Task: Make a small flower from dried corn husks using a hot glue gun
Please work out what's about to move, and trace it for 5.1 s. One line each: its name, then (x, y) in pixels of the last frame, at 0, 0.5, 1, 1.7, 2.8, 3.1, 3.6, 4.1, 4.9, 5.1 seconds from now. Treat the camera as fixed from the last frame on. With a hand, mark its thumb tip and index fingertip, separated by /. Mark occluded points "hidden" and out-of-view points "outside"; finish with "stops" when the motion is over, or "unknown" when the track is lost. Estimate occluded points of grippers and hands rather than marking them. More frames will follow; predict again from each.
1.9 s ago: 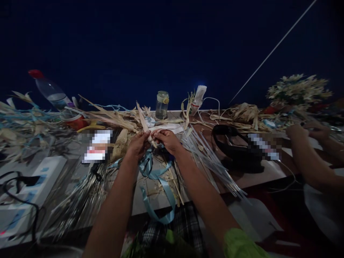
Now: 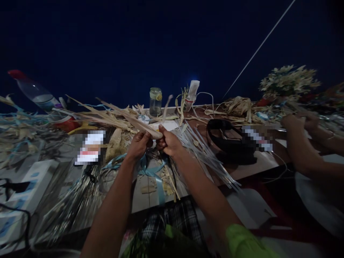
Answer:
wide dried corn husk: (144, 127) (119, 129) (140, 124) (142, 125) (149, 124) (148, 121) (151, 123) (158, 122) stops
left hand: (150, 133)/(151, 136) (131, 127)/(132, 133) (148, 133)/(146, 130) (146, 132)/(144, 131) (149, 132)/(146, 134) (149, 131)/(147, 132) (150, 132)/(146, 133) (156, 134)/(152, 133) (155, 136)/(151, 137) (154, 135)/(149, 136)
right hand: (161, 124)/(160, 134) (176, 119)/(170, 129) (165, 139)/(160, 138) (166, 121)/(167, 118) (156, 133)/(160, 132) (159, 131)/(160, 133) (155, 134)/(155, 133) unknown

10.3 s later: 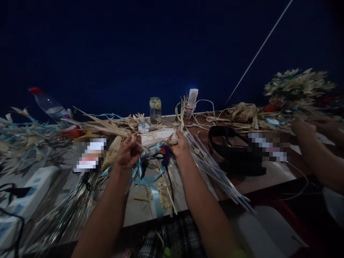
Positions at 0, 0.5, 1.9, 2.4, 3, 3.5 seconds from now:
wide dried corn husk: (175, 135) (184, 129) (163, 130) stops
thin corn husk strip: (132, 130) (143, 128) (154, 141) (158, 142) stops
left hand: (138, 140)/(136, 141) (144, 140)/(142, 141) (156, 147)/(150, 148) (158, 152)/(155, 151) (158, 152)/(155, 152) (156, 149)/(152, 149)
right hand: (177, 127)/(176, 133) (185, 127)/(184, 130) (153, 140)/(156, 145) (161, 135)/(163, 141) (164, 133)/(165, 139) (168, 133)/(169, 134)

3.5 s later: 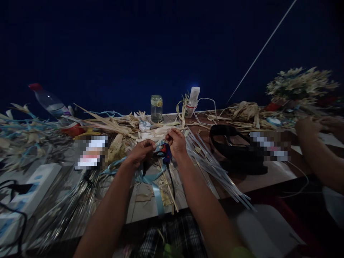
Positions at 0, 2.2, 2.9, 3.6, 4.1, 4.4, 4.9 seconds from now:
pale pointed corn husk: (155, 135) (154, 135) (153, 132) (151, 128) (154, 132) stops
left hand: (157, 147)/(153, 147) (136, 136)/(133, 137) unknown
right hand: (169, 130)/(170, 132) (179, 128)/(177, 131) (175, 129)/(177, 124) (160, 134)/(160, 132) (155, 138)/(156, 140) (152, 141)/(153, 140) (151, 143)/(150, 141)

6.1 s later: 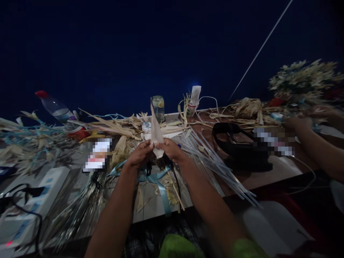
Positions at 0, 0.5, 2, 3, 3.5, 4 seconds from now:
pale pointed corn husk: (156, 133) (174, 136) (161, 133) stops
thin corn husk strip: hidden (142, 134) (163, 138) (161, 138) stops
left hand: (155, 146)/(155, 146) (145, 140)/(143, 141) (160, 145)/(158, 143) (152, 138)/(150, 132) (147, 136)/(150, 135) (146, 137)/(149, 134)
right hand: (155, 144)/(154, 144) (173, 132)/(174, 132) (168, 131)/(171, 137) (169, 130)/(168, 130) stops

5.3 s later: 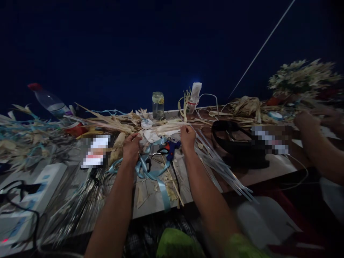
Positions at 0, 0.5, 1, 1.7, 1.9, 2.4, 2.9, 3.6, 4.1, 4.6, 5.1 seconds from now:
thin corn husk strip: (180, 129) (180, 129) (182, 128) (186, 125) (186, 126) hidden hidden hidden hidden (160, 137) (162, 129)
right hand: (182, 126)/(180, 130) (183, 129)/(183, 126) (185, 129)/(185, 126) (188, 125)/(188, 122) (187, 127)/(186, 125) (181, 132)/(181, 132) unknown

